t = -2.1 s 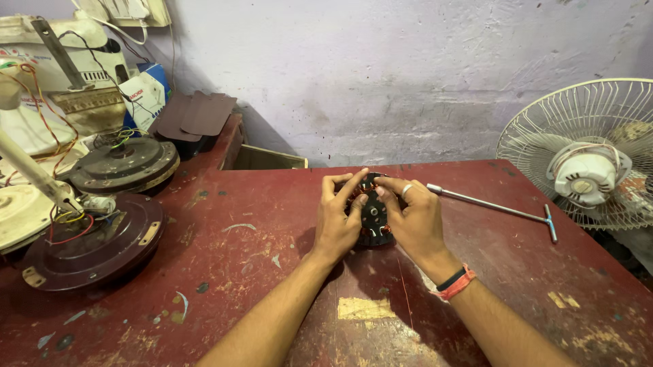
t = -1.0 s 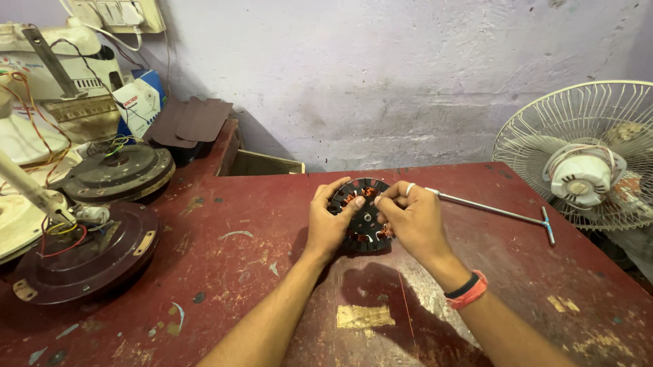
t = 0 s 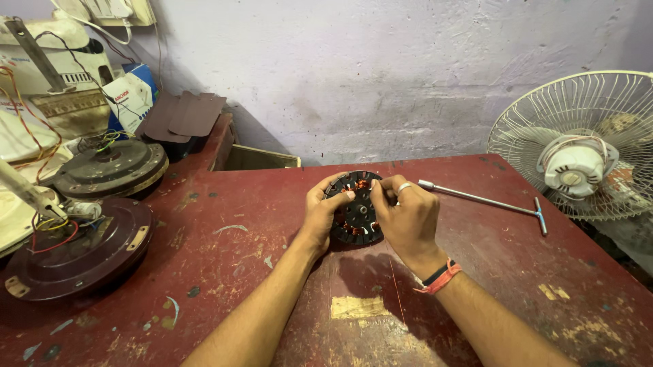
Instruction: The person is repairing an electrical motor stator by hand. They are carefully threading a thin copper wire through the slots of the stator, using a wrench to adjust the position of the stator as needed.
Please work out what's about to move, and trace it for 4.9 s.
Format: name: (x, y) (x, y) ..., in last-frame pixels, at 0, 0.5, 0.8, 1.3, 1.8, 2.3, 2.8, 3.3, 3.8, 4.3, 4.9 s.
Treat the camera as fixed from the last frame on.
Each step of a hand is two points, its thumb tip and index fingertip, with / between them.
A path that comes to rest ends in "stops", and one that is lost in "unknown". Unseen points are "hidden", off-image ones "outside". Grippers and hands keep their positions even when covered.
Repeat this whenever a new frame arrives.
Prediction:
black motor stator with copper coils: (358, 209) (354, 210) (357, 209) (358, 209) (359, 207) (360, 208) (358, 207) (362, 210) (367, 212) (371, 211) (373, 212)
thin copper wire: (393, 273) (399, 278) (398, 257) (409, 250) (420, 254) (376, 224) (384, 244) (365, 211) (370, 213) (377, 212) (376, 217)
left hand: (352, 195)/(351, 175) (344, 192)/(354, 185) (337, 188)/(350, 180) (336, 188)/(350, 183) (337, 188)/(348, 183) (339, 188)/(350, 187) (349, 188)/(350, 184) (354, 192)/(352, 191) (363, 197)/(361, 190) (359, 192)/(365, 193) (357, 193)/(360, 201)
right hand: (375, 181)/(382, 188) (366, 196)/(373, 203) (370, 210)/(377, 216) (384, 220)/(389, 225) (391, 235)/(399, 238) (387, 254)/(399, 256) (387, 179)/(389, 191) (375, 179)/(383, 154) (374, 193)/(388, 170) (379, 191)/(390, 163) (374, 201)/(379, 168)

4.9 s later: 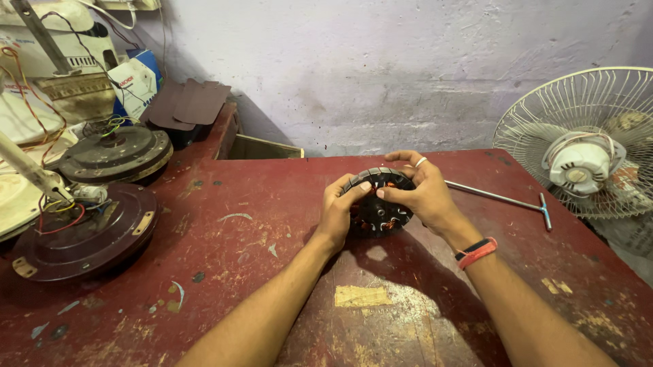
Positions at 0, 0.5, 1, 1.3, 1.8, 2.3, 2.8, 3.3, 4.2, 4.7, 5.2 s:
thin copper wire: (383, 209) (387, 224) (388, 232) (384, 227) (381, 241) (398, 278) (397, 272) (402, 279) (397, 274) (389, 260) (403, 257)
left hand: (365, 184)/(367, 192) (356, 184)/(356, 164) (353, 189)/(360, 166) (351, 188)/(358, 166) (356, 206)/(380, 177) (356, 205)/(379, 186) (368, 182)/(373, 178) (366, 182)/(367, 175) (360, 177)/(360, 166) (363, 175)/(361, 161) (366, 181)/(368, 170)
right hand: (381, 192)/(387, 159) (382, 185)/(396, 161) (391, 187)/(389, 162) (387, 193)/(384, 161) (400, 230)/(382, 222) (381, 241)/(376, 232) (405, 192)/(392, 168) (391, 211)/(399, 208) (396, 187)/(398, 196) (396, 186)/(398, 183) (376, 194)/(375, 173)

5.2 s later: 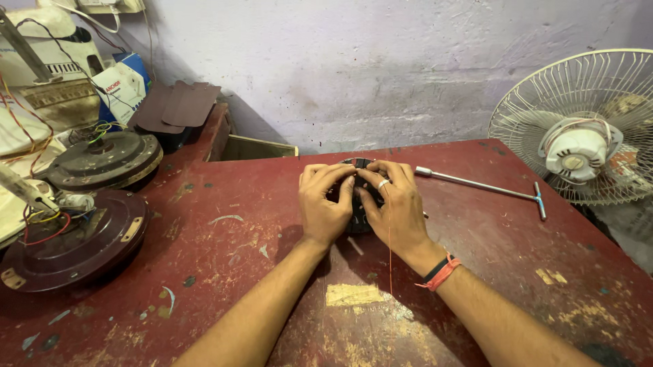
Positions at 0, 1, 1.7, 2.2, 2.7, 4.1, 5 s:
thin copper wire: (390, 255) (353, 238) (350, 258) (390, 266) (367, 260) (381, 259) (375, 256)
left hand: (351, 179)/(353, 168) (347, 169)/(351, 153) (350, 169)/(345, 157) (348, 167)/(351, 165) (351, 172)/(354, 166) (353, 169)/(354, 176) (352, 175)/(352, 176)
right hand: (362, 192)/(360, 171) (358, 194)/(361, 175) (335, 238)/(341, 259) (387, 182)/(379, 207) (364, 198)/(362, 214) (373, 193)/(374, 211) (357, 227)/(371, 239)

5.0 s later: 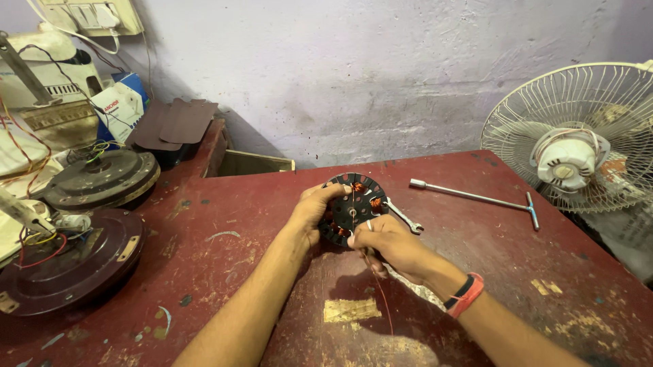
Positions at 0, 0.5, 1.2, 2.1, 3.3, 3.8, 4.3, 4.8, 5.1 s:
thin copper wire: (371, 270) (354, 297) (355, 250) (350, 229) (347, 221) (329, 279) (343, 246) (351, 236) (345, 220)
left hand: (346, 189)/(346, 190) (350, 191)/(350, 189) (342, 186)/(342, 172) stops
right hand: (352, 241)/(367, 252) (346, 310)/(356, 319) (354, 235)/(360, 244) (360, 209)/(349, 199) (350, 238)/(344, 235) outside (371, 208)/(363, 196) (359, 209)/(356, 202) (336, 251)/(347, 255)

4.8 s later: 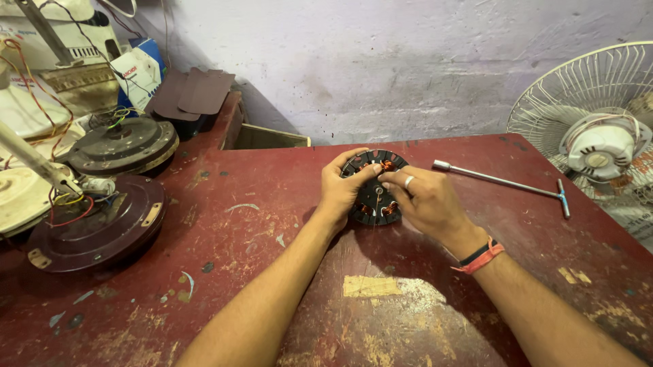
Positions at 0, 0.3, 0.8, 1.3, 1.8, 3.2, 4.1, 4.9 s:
thin copper wire: (375, 212) (371, 195) (357, 235) (370, 233) (366, 240) (427, 244) (411, 251) (400, 256)
left hand: (378, 168)/(370, 150) (378, 167)/(371, 150) (376, 166)/(368, 149) (361, 180)/(382, 157) (360, 185)/(384, 168) (368, 187)/(380, 170) (372, 158)/(364, 153) (364, 159)/(365, 146)
right hand: (386, 184)/(382, 177) (360, 226)/(371, 230) (340, 324)/(341, 316) (374, 212)/(393, 228) (355, 268)/(402, 276) (429, 161)/(429, 170) (417, 164)/(413, 184) (391, 185)/(387, 200)

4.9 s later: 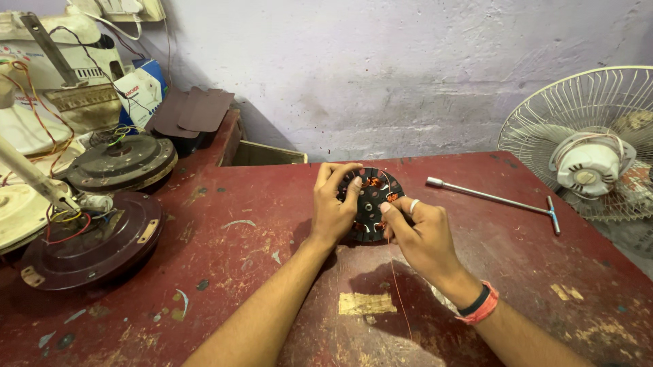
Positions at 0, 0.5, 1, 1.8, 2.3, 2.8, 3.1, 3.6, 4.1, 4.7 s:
thin copper wire: (395, 275) (395, 271) (406, 266) (399, 268) (395, 268) (393, 272) (384, 270) (370, 231) (367, 226) (351, 250)
left hand: (359, 179)/(360, 166) (361, 185)/(356, 166) (366, 186)/(360, 165) (366, 185)/(371, 178) (364, 185)/(370, 185) (365, 185)/(371, 185) (363, 185)/(369, 185) (368, 182)/(370, 180) (365, 182)/(366, 183) (362, 187)/(360, 161)
right hand: (386, 205)/(381, 220) (383, 205)/(380, 220) (401, 190)/(398, 207) (396, 190)/(395, 208) (389, 195)/(386, 209) (381, 199)/(380, 218) (373, 216)/(377, 240) (378, 231)/(368, 227) (372, 249)/(356, 249) (351, 317)/(337, 332)

